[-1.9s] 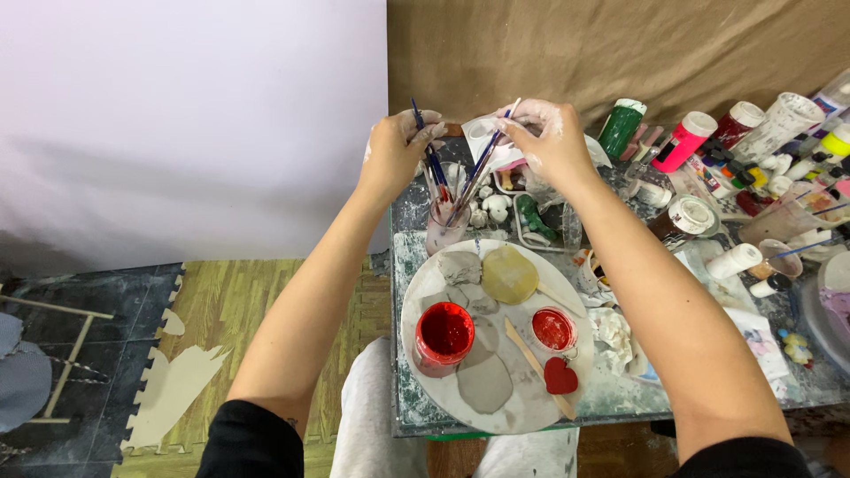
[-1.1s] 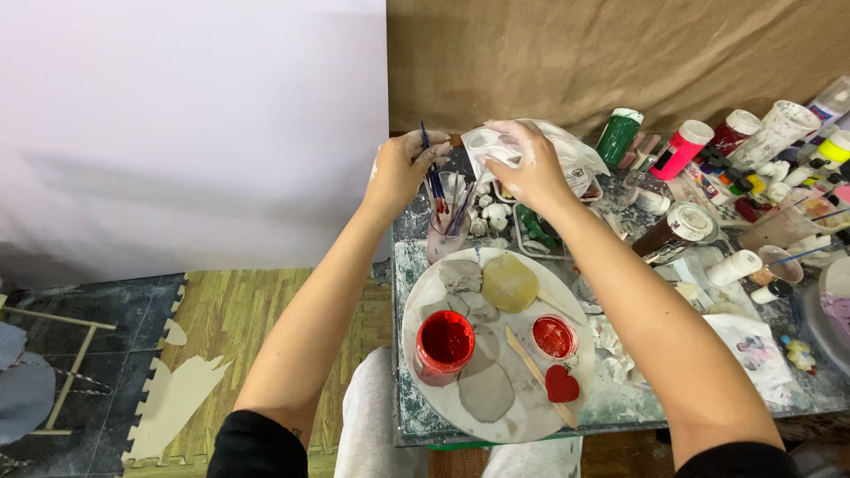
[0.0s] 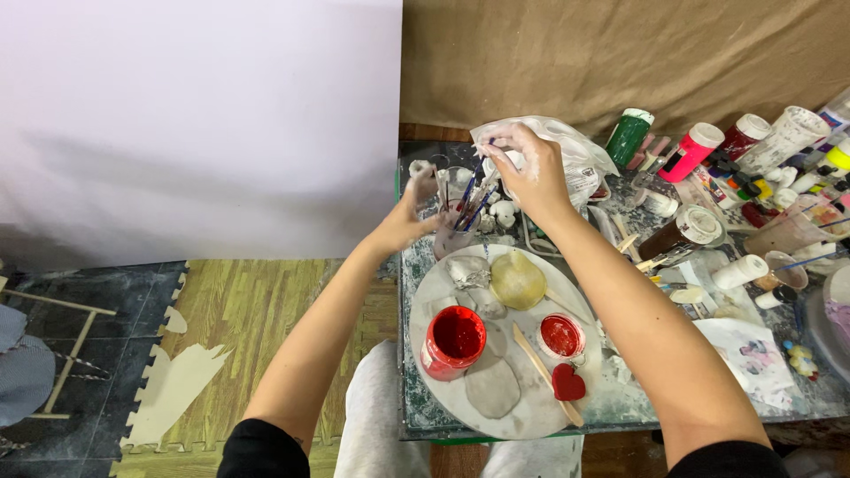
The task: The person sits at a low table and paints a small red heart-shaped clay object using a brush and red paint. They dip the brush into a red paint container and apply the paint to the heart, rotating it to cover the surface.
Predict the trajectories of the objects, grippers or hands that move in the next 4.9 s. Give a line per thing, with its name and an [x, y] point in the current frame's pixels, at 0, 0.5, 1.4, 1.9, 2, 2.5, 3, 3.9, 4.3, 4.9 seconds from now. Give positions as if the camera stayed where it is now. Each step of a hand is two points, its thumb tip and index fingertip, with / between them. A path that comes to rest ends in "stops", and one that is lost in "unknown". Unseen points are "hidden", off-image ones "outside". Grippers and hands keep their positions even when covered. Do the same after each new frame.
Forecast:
blue-handled paintbrush with red tip: [474, 177] [470, 181] [731, 295] [650, 386] [642, 385] [678, 411] [677, 413] outside outside outside
crumpled white tissue: [625, 334] [625, 334] [625, 334] [625, 334] [625, 334] [603, 321] [635, 332] [630, 433] [520, 402] outside
left hand: [449, 219]/[431, 165] [465, 241]/[456, 199] [368, 264]/[350, 234] [660, 445]/[649, 399] [646, 400]/[612, 353] [587, 323]/[587, 313] [607, 325]/[606, 320] [591, 416]/[590, 395] [493, 393]/[493, 378] [548, 475]/[554, 455]
right hand: [486, 151]/[492, 136] [488, 150]/[502, 148] outside [667, 418]/[664, 405] [658, 424]/[652, 410] [698, 440]/[685, 423] [688, 445]/[681, 425] outside outside outside

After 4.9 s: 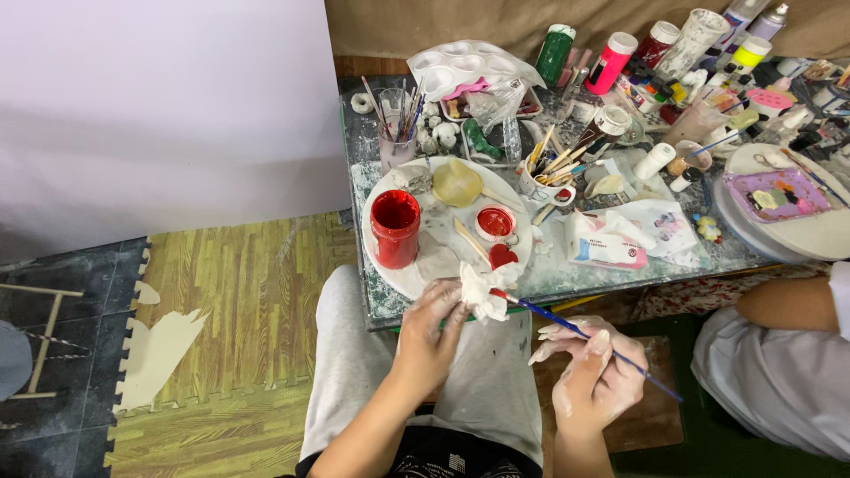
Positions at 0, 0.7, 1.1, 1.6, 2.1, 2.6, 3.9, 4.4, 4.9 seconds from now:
blue-handled paintbrush with red tip: [584, 337] [559, 338] [553, 369] [584, 319] [586, 353] [594, 327] [588, 268] [537, 270] [571, 277]
crumpled white tissue: [485, 288] [492, 282] [481, 285] [482, 295] [485, 293] [489, 312] [548, 219] stops
red clay heart: [502, 256] [502, 256] [502, 256] [502, 256] [502, 256] [502, 256] [502, 256] [502, 256] [521, 262]
left hand: [467, 305]/[471, 292] [463, 296]/[476, 278] [465, 304]/[462, 291] [466, 291]/[475, 282] [469, 289]/[478, 280] [469, 293]/[481, 292] [492, 334]/[510, 309] [439, 311]/[452, 303] [448, 300]/[473, 299]
right hand: [599, 338]/[595, 327] [576, 348]/[570, 338] [569, 386]/[548, 374] [607, 322]/[599, 314] [586, 354]/[582, 358] [617, 324]/[611, 320] [582, 282]/[573, 277] [486, 271]/[519, 279] [510, 281]/[550, 292]

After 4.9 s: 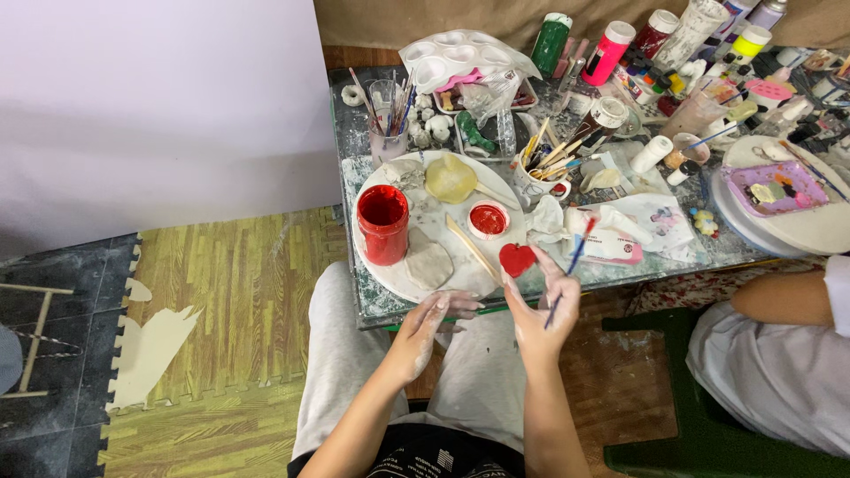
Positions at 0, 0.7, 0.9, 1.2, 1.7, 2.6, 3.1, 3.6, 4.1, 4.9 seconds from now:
blue-handled paintbrush with red tip: [568, 275] [491, 301] [510, 284] [484, 297] [522, 214] [436, 180] [434, 168] [506, 218] [491, 303] [479, 313]
red clay heart: [517, 259] [466, 271] [464, 276] [458, 274] [348, 278] [347, 213] [349, 214] [341, 247] [368, 258] [392, 262]
left hand: [442, 300]/[468, 298] [443, 256]/[483, 251] [435, 256]/[481, 248] [429, 262]/[473, 250] [315, 269]/[351, 242] [318, 207]/[347, 183] [322, 207]/[351, 184] [299, 242]/[349, 210] [320, 254]/[379, 214] [323, 263]/[401, 220]
right hand: [506, 279]/[547, 290] [470, 323]/[488, 336] [478, 316]/[493, 325] [463, 321]/[479, 329] [550, 232]/[539, 226] [423, 184]/[422, 177] [424, 171]/[426, 167] [565, 207]/[552, 210] [523, 314]/[517, 305] [504, 334]/[494, 319]

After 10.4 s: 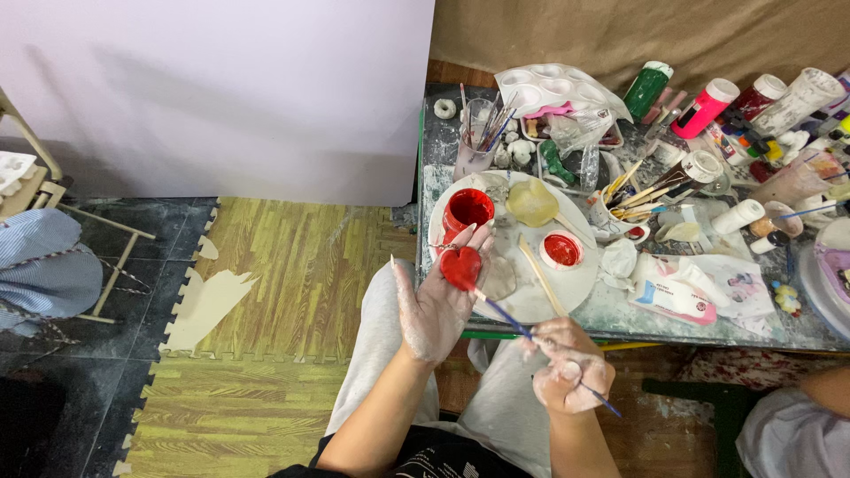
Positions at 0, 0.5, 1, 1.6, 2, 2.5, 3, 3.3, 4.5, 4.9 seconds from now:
blue-handled paintbrush with red tip: [545, 348] [530, 340] [544, 343] [538, 355] [523, 335] [555, 352] [536, 359] [537, 353] [539, 357] [543, 345]
right hand: [544, 353]/[537, 350] [550, 360]/[538, 359] [587, 357]/[559, 362] [552, 353]/[546, 349] [549, 357]/[539, 350] [561, 351]/[556, 360] [546, 363]/[544, 361] [545, 356]/[543, 357] [557, 362]/[556, 364] [570, 362]/[557, 356]

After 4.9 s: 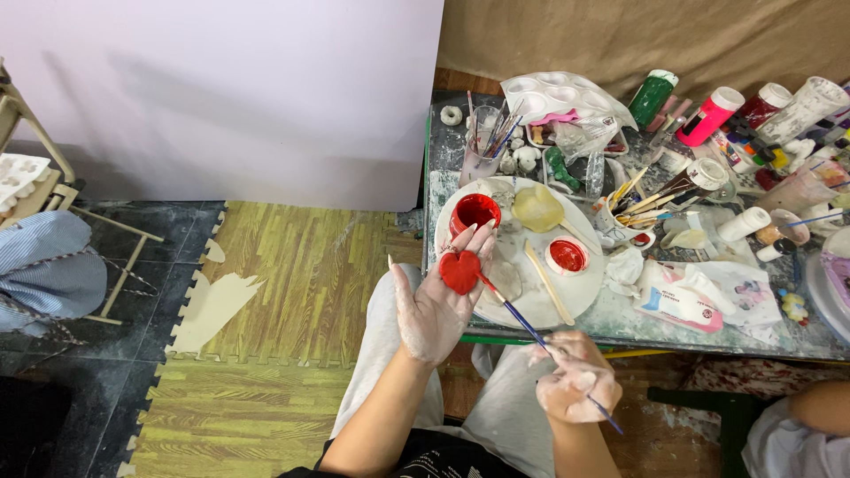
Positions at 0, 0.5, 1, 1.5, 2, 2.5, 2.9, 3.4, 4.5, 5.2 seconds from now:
blue-handled paintbrush with red tip: [547, 349] [566, 351] [545, 369] [559, 339] [576, 330] [580, 328] [577, 342] [584, 340] [572, 367] [562, 370]
red clay heart: [460, 271] [460, 274] [461, 274] [461, 278] [463, 282] [463, 282] [465, 285] [466, 287] stops
left hand: [387, 258]/[472, 227] [385, 259]/[473, 231] [387, 258]/[474, 229] [390, 259]/[478, 235] [391, 261]/[479, 239] [389, 262]/[480, 240] [390, 262]/[482, 241] [390, 269]/[481, 240] [398, 270]/[484, 245] [402, 268]/[488, 244]
right hand: [575, 366]/[562, 361] [589, 362]/[571, 351] [580, 383]/[571, 374] [593, 345]/[586, 339] [606, 341]/[597, 336] [614, 339]/[603, 333] [615, 345]/[606, 339] [612, 350]/[601, 347] [599, 391]/[575, 367] [586, 391]/[589, 362]

